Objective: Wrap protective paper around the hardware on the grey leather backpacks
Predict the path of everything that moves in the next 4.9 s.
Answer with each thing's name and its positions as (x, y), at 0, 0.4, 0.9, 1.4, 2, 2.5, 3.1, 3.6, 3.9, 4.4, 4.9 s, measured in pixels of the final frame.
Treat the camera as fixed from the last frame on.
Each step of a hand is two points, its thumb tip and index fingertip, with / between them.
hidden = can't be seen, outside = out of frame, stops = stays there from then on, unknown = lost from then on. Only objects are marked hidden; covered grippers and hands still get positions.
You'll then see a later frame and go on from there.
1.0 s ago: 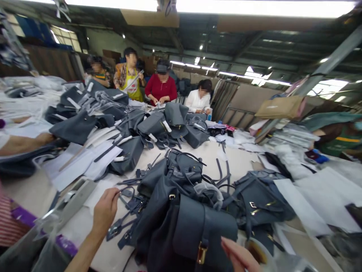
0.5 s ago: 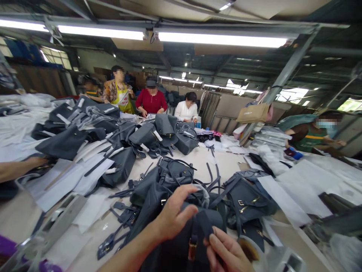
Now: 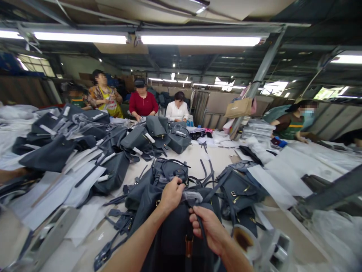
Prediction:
grey leather backpack: (187, 230) (183, 233) (192, 240) (190, 239) (191, 240) (192, 241) (191, 240) (191, 242) (191, 242) (189, 242) (182, 238)
left hand: (182, 185)/(184, 185) (187, 187)/(191, 188) (188, 222)/(197, 219) (193, 228)/(188, 218) (191, 234)/(188, 235) (193, 229)/(195, 236) (197, 235)/(199, 233) (193, 227)/(189, 223) (192, 228)/(194, 237) (196, 234)/(195, 235) (195, 213)/(193, 222)
right hand: (190, 204)/(191, 211) (192, 208)/(189, 218) (193, 234)/(189, 233) (195, 225)/(194, 222) (195, 231)/(194, 221) (202, 232)/(199, 219) (198, 232)/(198, 218) (194, 240)/(197, 221) (195, 244)/(201, 226) outside/(198, 268) (210, 262)/(209, 266)

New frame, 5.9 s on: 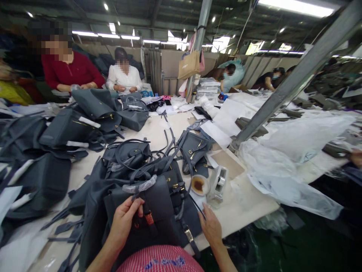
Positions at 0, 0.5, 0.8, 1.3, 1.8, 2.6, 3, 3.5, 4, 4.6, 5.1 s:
grey leather backpack: (145, 216) (144, 219) (144, 220) (144, 220) (133, 227) (138, 224) (136, 227) (138, 225) stops
white protective paper sheet: (199, 203) (199, 203) (200, 204) (204, 206) (164, 240) (135, 235) (134, 243) (136, 242) (140, 245) (133, 247) (128, 245)
left hand: (141, 198)/(143, 206) (141, 199)/(143, 206) (141, 200)/(143, 206) (140, 200)/(143, 205) (130, 219)/(129, 223) (131, 225)/(128, 220) (126, 224)/(135, 225) (137, 225)/(138, 222) (140, 222)/(139, 220) (135, 213)/(141, 217) (136, 209)/(135, 217)

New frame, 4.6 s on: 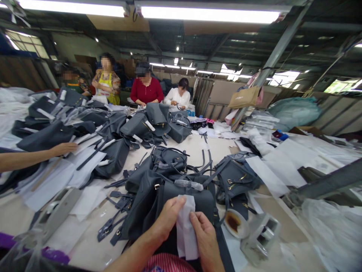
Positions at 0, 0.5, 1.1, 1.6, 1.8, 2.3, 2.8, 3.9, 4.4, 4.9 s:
white protective paper sheet: (186, 226) (180, 223) (178, 220) (174, 211) (176, 206) (174, 211) (179, 205) (178, 218) (180, 216) (183, 215)
left hand: (189, 201)/(189, 209) (186, 200)/(183, 207) (184, 205)/(184, 205) (175, 210)/(173, 212) (172, 207)/(172, 212) (176, 210)/(173, 210) (170, 217)/(175, 219) (184, 205)/(182, 208) stops
right hand: (190, 213)/(189, 221) (190, 229)/(186, 234) (182, 195)/(188, 200) (182, 194)/(186, 202) (182, 194)/(185, 200) (180, 200)/(184, 202) (181, 197)/(184, 202) (186, 200)/(184, 201) (179, 215)/(181, 221) (187, 219)/(183, 228)

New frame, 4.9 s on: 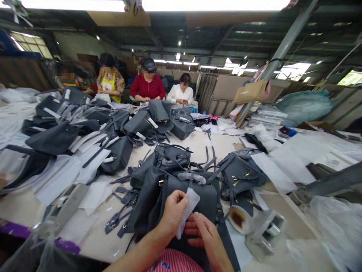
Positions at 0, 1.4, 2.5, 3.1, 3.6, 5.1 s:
white protective paper sheet: (187, 210) (190, 207) (185, 220) (186, 224) (184, 217) (186, 214)
left hand: (188, 200)/(186, 201) (194, 200)/(190, 204) (192, 198)/(187, 204) (188, 204)/(190, 205) (188, 199)/(185, 201) (195, 197)/(190, 203)
right hand: (191, 214)/(187, 223) (197, 209)/(194, 201) (192, 198)/(194, 190) (192, 200)/(193, 196) (191, 198)/(193, 197) (285, 235)/(279, 244)

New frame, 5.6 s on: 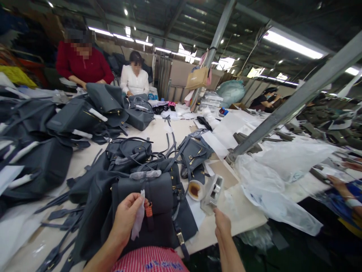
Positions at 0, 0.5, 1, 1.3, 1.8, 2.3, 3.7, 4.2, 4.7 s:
grey leather backpack: (145, 206) (155, 207) (155, 208) (155, 206) (155, 207) (154, 207) (154, 198) (108, 106) (103, 135)
white protective paper sheet: (139, 216) (141, 202) (138, 206) (138, 205) (134, 230) (129, 235) (132, 213) hidden hidden
grey leather backpack: (99, 206) (99, 206) (99, 206) (99, 206) (99, 206) (99, 206) (99, 206) (99, 206) (115, 195)
left hand: (146, 196)/(143, 201) (144, 197)/(141, 203) (138, 207)/(142, 209) (136, 210)/(141, 200) (138, 206)/(135, 209) (137, 212)/(129, 209) (115, 226)/(116, 223) (43, 179)/(29, 166) (104, 199)/(106, 179)

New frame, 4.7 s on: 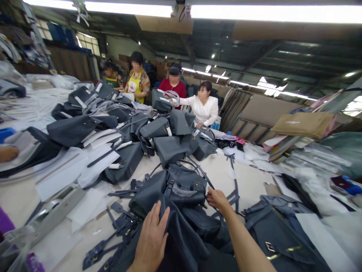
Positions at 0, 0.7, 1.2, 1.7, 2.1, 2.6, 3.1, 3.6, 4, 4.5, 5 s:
grey leather backpack: (186, 186) (217, 163) (213, 229) stops
grey leather backpack: (173, 240) (176, 232) (180, 268) outside outside outside outside outside outside outside outside
left hand: (158, 230)/(169, 209) (161, 228)/(176, 209) (143, 214)/(149, 217) (127, 233)/(135, 233) outside outside outside outside outside (101, 248)/(104, 240) outside

